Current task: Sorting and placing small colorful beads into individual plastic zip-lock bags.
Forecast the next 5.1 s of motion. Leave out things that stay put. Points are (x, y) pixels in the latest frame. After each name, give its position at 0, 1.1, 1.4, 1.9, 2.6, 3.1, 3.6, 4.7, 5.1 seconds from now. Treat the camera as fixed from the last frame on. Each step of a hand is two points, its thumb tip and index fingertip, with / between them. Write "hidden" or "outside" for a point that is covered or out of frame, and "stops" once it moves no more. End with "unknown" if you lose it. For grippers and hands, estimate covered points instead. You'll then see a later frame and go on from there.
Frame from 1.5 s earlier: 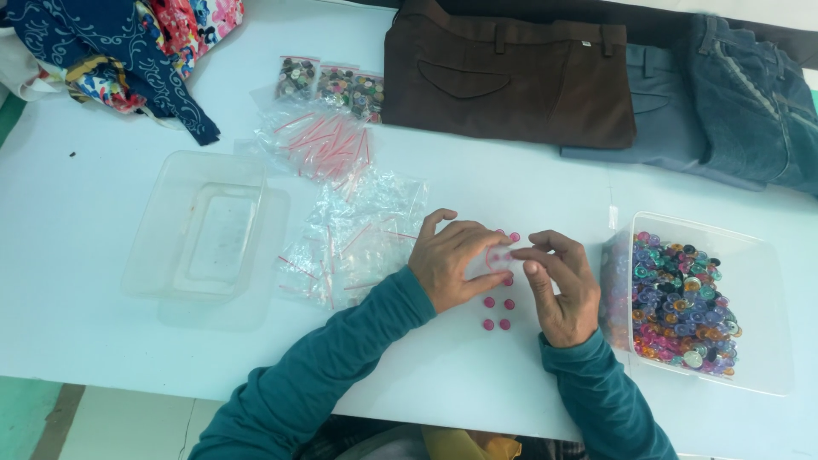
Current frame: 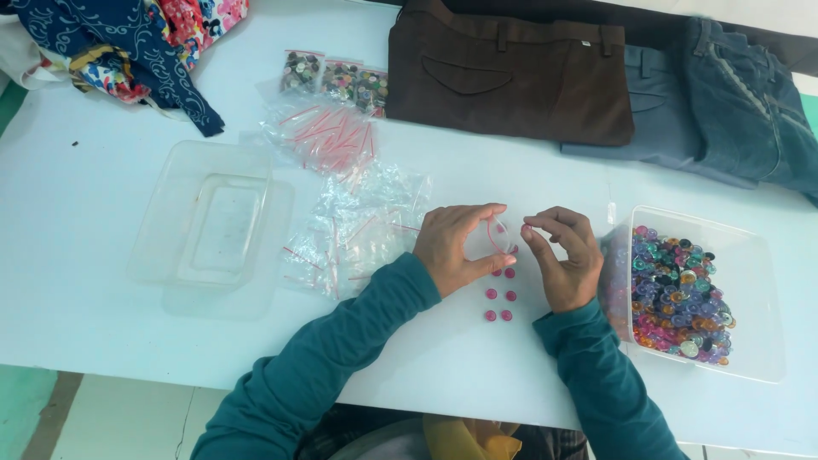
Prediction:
small clear zip-lock bag with red seal: (492, 239) (480, 235) (483, 233) (486, 240) (484, 230) (486, 231) (486, 234) (485, 226) (482, 223)
pair of pink beads: (506, 250) (506, 250) (506, 250) (506, 250) (513, 248) (514, 244) (517, 237) hidden hidden
left hand: (512, 260)/(504, 205) (504, 235)/(493, 192) (507, 243)/(494, 197) (513, 257)/(502, 206) (510, 253)/(500, 197) (512, 254)/(504, 199) (513, 256)/(506, 202) (509, 249)/(499, 195) (506, 243)/(493, 191)
right hand: (524, 229)/(528, 219) (506, 227)/(510, 218) (511, 222)/(514, 214) (517, 231)/(517, 217) (513, 244)/(517, 233) (508, 252)/(509, 238) (518, 243)/(516, 230) (518, 253)/(519, 239) (501, 278)/(496, 263)

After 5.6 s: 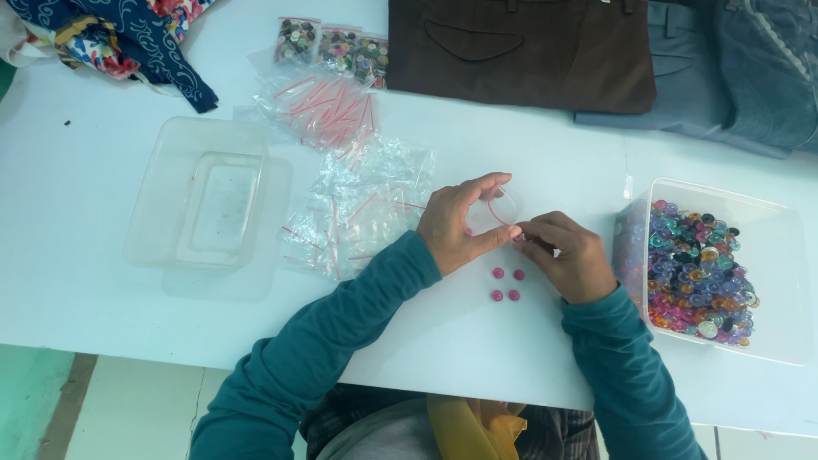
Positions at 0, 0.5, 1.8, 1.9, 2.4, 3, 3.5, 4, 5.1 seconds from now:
small clear zip-lock bag with red seal: (492, 212) (500, 227) (487, 205) (489, 207) (504, 233) (485, 201) (488, 205) (496, 220) (523, 217)
pair of pink beads: (519, 238) (529, 222) hidden hidden hidden hidden hidden hidden hidden
pair of pink beads: (509, 273) (509, 273) (503, 270) (507, 258) (531, 232) hidden hidden hidden hidden
pair of pink beads: (505, 295) (505, 295) (505, 295) (505, 295) (505, 295) (505, 295) (496, 302) (509, 203) hidden
left hand: (517, 234)/(510, 176) (524, 253)/(519, 195) (512, 227)/(503, 169) (513, 230)/(504, 172) (526, 261)/(526, 201) (515, 229)/(503, 167) (513, 228)/(503, 168) (526, 242)/(519, 183) (493, 192)/(506, 174)
right hand: (517, 241)/(515, 227) (526, 229)/(530, 209) (496, 273)/(491, 259) (506, 261)/(501, 247) (529, 238)/(535, 222) (510, 300)/(513, 268) (488, 304)/(481, 296) (522, 205)/(521, 194) (522, 225)/(528, 220)

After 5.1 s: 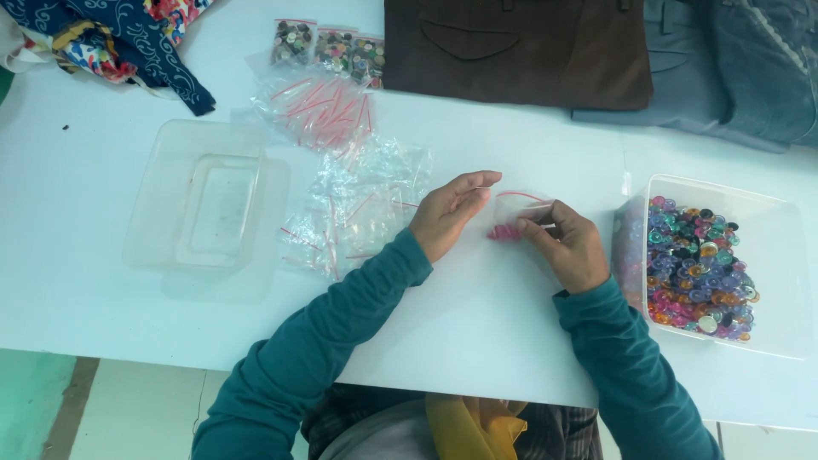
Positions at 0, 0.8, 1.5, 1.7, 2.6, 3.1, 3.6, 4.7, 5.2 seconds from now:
small clear zip-lock bag with red seal: (518, 216) (526, 223) (532, 221) (534, 224) (533, 221) (529, 213) (528, 217) stops
left hand: (486, 191)/(499, 173) (509, 245)/(512, 202) (516, 246)/(508, 233) (513, 245)/(507, 234) (510, 222)/(510, 222) (508, 224)/(505, 223) (507, 223)/(504, 223) (511, 215)/(510, 217) (512, 220)/(510, 219)
right hand: (517, 224)/(522, 219) (499, 233)/(502, 222) (522, 222)/(531, 201) (520, 224)/(536, 190) (508, 225)/(516, 219) (515, 226)/(518, 216) (516, 227)/(516, 226) (510, 236)/(513, 230) (510, 235)/(513, 228)

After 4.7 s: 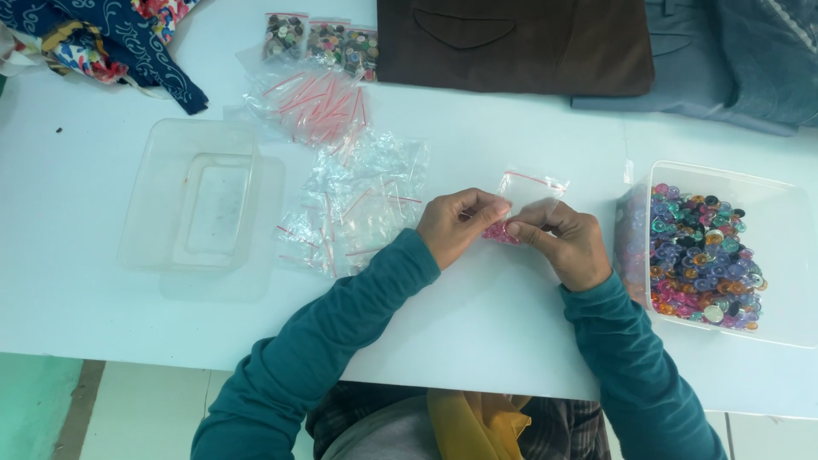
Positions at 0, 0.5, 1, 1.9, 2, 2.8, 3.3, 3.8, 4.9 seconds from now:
small clear zip-lock bag with red seal: (524, 208) (526, 214) (534, 209) (530, 213) (524, 215) (517, 193) (514, 192) (519, 203) (529, 214)
left hand: (506, 209)/(506, 210) (507, 214)/(505, 212) (507, 216)/(505, 220) (509, 235)/(506, 229) (509, 236)/(501, 233) (505, 208)/(505, 208) (501, 205)/(501, 203) (509, 216)/(506, 212) (511, 231)/(506, 228)
right hand: (506, 229)/(509, 223) (506, 229)/(509, 221) (510, 216)/(512, 212) (520, 211)/(520, 210) (514, 214)/(515, 211) (526, 204)/(524, 209) (530, 204)/(530, 209) (525, 206)/(528, 204) (510, 217)/(517, 210)

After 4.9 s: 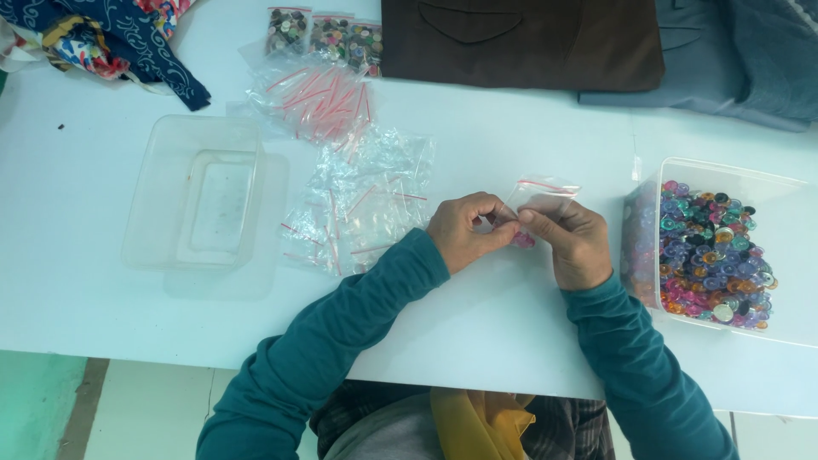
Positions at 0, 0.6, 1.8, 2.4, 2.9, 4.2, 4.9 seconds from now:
small clear zip-lock bag with red seal: (537, 212) (540, 218) (522, 199) (535, 206) (536, 213) (516, 215) (514, 211)
left hand: (518, 230)/(513, 226) (522, 235)/(515, 231) (518, 213)/(512, 216) (520, 227)/(514, 224) (520, 219)/(512, 217) (506, 201)/(505, 200) (502, 194)/(502, 193)
right hand: (517, 215)/(524, 207) (522, 211)/(529, 207) (529, 203)/(526, 208) (522, 216)/(526, 205) (525, 212)/(533, 201) (512, 218)/(514, 217) (493, 231)/(497, 218)

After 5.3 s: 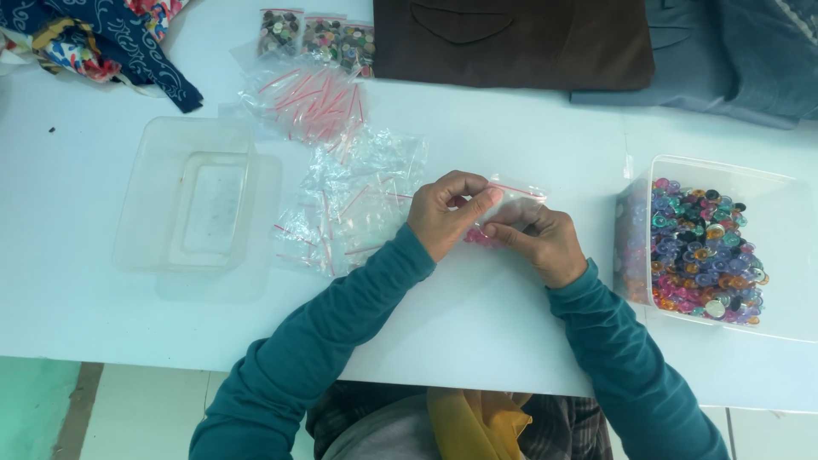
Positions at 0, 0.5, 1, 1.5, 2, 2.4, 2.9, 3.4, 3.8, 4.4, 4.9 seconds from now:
left hand: (497, 195)/(496, 193) (500, 194)/(500, 191) (505, 200)/(502, 193) (514, 211)/(509, 204) (517, 216)/(511, 194) (509, 202)/(507, 193) (514, 211)/(512, 205) (513, 211)/(511, 204) (514, 212)/(512, 205) (509, 204)/(508, 200) (508, 210)/(506, 205)
right hand: (475, 234)/(481, 222) (471, 234)/(479, 225) (500, 217)/(505, 211) (528, 199)/(532, 200) (528, 206)/(533, 205) (512, 212)/(518, 207) (533, 205)/(535, 204) (537, 204)/(538, 205) (493, 227)/(501, 221) (468, 241)/(475, 233) (487, 227)/(491, 225)

